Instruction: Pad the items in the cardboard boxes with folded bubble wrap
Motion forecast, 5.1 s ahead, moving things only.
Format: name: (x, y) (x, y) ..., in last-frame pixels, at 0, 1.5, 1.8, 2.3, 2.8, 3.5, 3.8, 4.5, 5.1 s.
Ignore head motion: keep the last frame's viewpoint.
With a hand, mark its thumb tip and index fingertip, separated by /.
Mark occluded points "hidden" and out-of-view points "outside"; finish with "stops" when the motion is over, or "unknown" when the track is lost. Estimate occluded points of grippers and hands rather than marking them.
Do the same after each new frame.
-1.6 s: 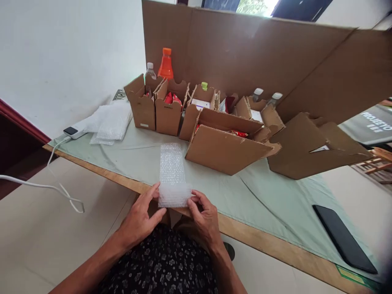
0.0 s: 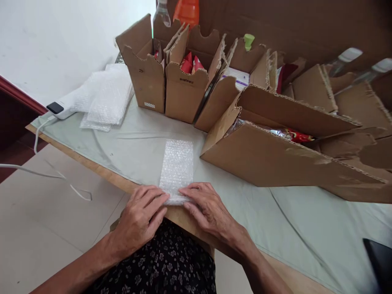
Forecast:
bubble wrap sheet: (176, 173) (177, 178) (179, 178) (212, 213) outside (312, 166) stops
cardboard box with red cracker bag: (282, 151) (282, 151) (282, 151) (282, 151) (282, 151) (282, 151) (267, 151) (224, 150) (204, 161)
cardboard box with white carton: (337, 98) (337, 98) (337, 98) (337, 98) (337, 98) (337, 98) (337, 98) (337, 98) (338, 121)
left hand: (163, 204)/(171, 195) (168, 174)/(168, 165) (167, 184)/(167, 162) (202, 210)/(204, 205) (256, 149)/(288, 141) (236, 155)/(237, 113) (233, 158)/(225, 131) (200, 169)/(182, 143) (189, 176)/(177, 159)
right hand: (187, 201)/(177, 192) (188, 189)/(183, 178) (194, 182)/(187, 175) (245, 242)/(248, 189) outside outside (303, 189)/(302, 184) (269, 207)/(278, 183) outside/(340, 125)

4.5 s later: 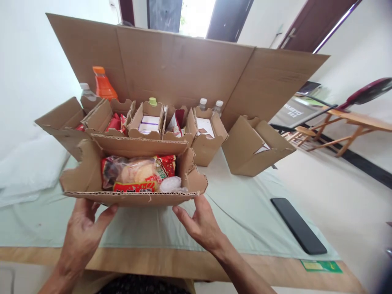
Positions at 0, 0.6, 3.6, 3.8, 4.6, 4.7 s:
cardboard box with red cracker bag: (136, 176) (142, 188) (241, 171) (232, 159) (230, 153) (230, 151)
cardboard box with white carton: (206, 135) (207, 134) (199, 140) stops
left hand: (115, 198)/(102, 182) (124, 208)/(116, 196) (180, 226)/(188, 207) (179, 225)/(189, 210) stops
right hand: (174, 205)/(175, 185) (226, 131)/(213, 135) (230, 191)/(273, 184) (224, 185)/(244, 175) (232, 160)/(239, 153) (231, 158)/(238, 150)

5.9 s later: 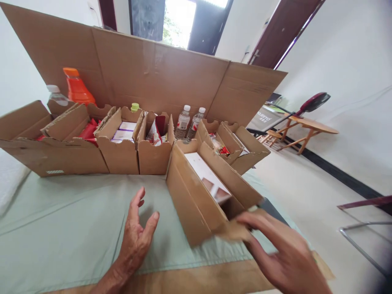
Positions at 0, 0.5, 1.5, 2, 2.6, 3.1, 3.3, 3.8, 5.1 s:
cardboard box with white carton: (208, 192) (197, 209) (144, 180) (144, 178) (169, 175) (171, 173) (170, 171) (168, 171) (158, 172)
left hand: (154, 212)/(143, 190) (151, 241)/(146, 211) (134, 208)/(123, 193) (135, 208)/(125, 193) (134, 210)/(122, 190) (128, 211)/(113, 186) (128, 212)/(114, 185) (125, 211)/(112, 183) outside
right hand: (231, 213)/(223, 209) (230, 252)/(238, 220) (215, 194)/(213, 185) (205, 183)/(203, 173) (189, 204)/(193, 192) (181, 201)/(188, 195) stops

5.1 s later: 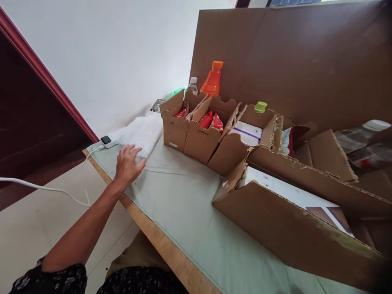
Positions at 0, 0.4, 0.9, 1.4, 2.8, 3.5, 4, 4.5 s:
bubble wrap sheet: hidden hidden (134, 137) (196, 216) (243, 292) (193, 219) (194, 218) (193, 209)
left hand: (142, 159)/(142, 150) (134, 154)/(139, 149) (131, 141)/(129, 142) (193, 247)/(200, 243) (199, 245)/(192, 233) (188, 181)/(187, 162) (174, 261)/(192, 259) (177, 234)/(184, 222)

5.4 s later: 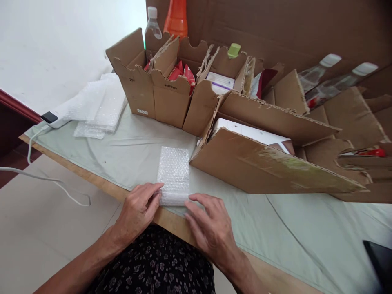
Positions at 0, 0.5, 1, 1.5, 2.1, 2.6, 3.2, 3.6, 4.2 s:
bubble wrap sheet: (174, 176) (172, 188) (172, 192) (170, 184) (195, 224) outside (310, 157) (309, 160) (310, 161)
left hand: (158, 192)/(165, 186) (156, 208)/(167, 199) (159, 209)/(168, 197) (152, 197)/(152, 183) (183, 224)/(196, 221) (189, 206)/(197, 197) (188, 206)/(196, 200) (188, 207)/(196, 201) (221, 172)/(206, 140)
right hand: (190, 207)/(183, 200) (187, 209)/(178, 204) (183, 206)/(174, 198) (182, 193)/(174, 187) (203, 240)/(200, 207) unknown

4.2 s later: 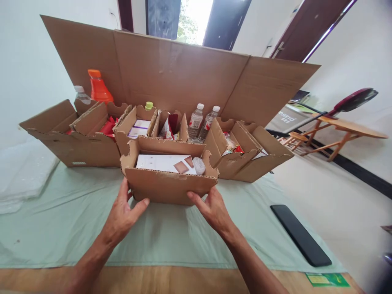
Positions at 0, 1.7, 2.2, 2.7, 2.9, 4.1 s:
cardboard box with white carton: (168, 173) (176, 219) (191, 206) (201, 187) (205, 182) (206, 144)
right hand: (192, 192)/(196, 182) (210, 249)/(214, 222) (230, 202)/(226, 185) (225, 181)/(218, 166) (225, 181)/(216, 168) unknown

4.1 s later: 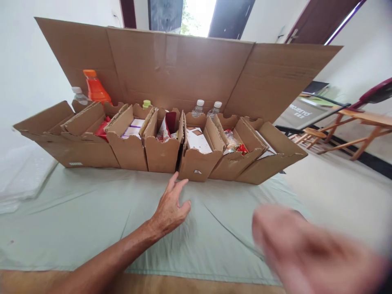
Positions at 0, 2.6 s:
cardboard box with red and white pouch: (164, 141) (165, 180)
left hand: (186, 201)/(187, 181) (133, 210)/(129, 185)

